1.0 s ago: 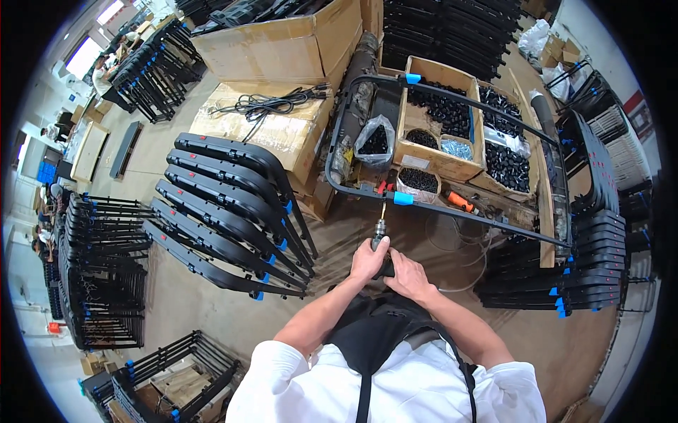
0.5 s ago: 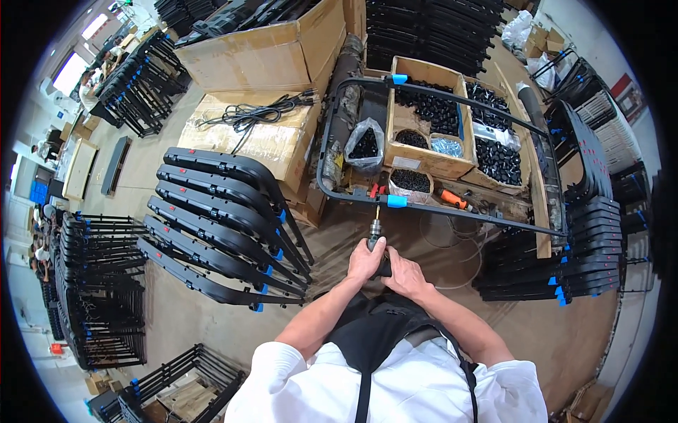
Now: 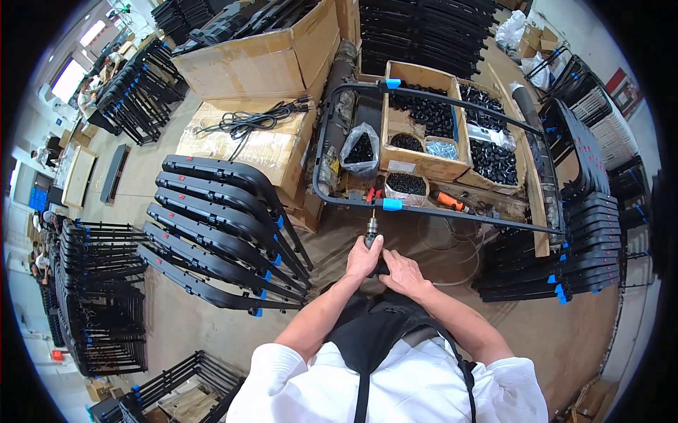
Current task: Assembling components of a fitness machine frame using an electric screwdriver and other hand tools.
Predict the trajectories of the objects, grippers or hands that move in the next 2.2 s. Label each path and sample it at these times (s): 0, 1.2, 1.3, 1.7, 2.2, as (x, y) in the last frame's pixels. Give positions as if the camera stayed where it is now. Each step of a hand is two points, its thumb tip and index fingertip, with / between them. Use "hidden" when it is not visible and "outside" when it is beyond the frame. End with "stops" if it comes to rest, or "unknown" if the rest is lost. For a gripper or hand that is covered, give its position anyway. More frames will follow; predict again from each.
black electric drill: (373, 244) (383, 252) (384, 252) (383, 250) (386, 246)
left hand: (380, 237)/(368, 246) (391, 247)/(381, 255) (392, 247)/(382, 256) (391, 244)/(381, 252) (395, 240)/(379, 245)
right hand: (383, 278)/(386, 252) (391, 286)/(395, 261) (392, 286)/(396, 260) (393, 283)/(401, 253) (395, 279)/(405, 245)

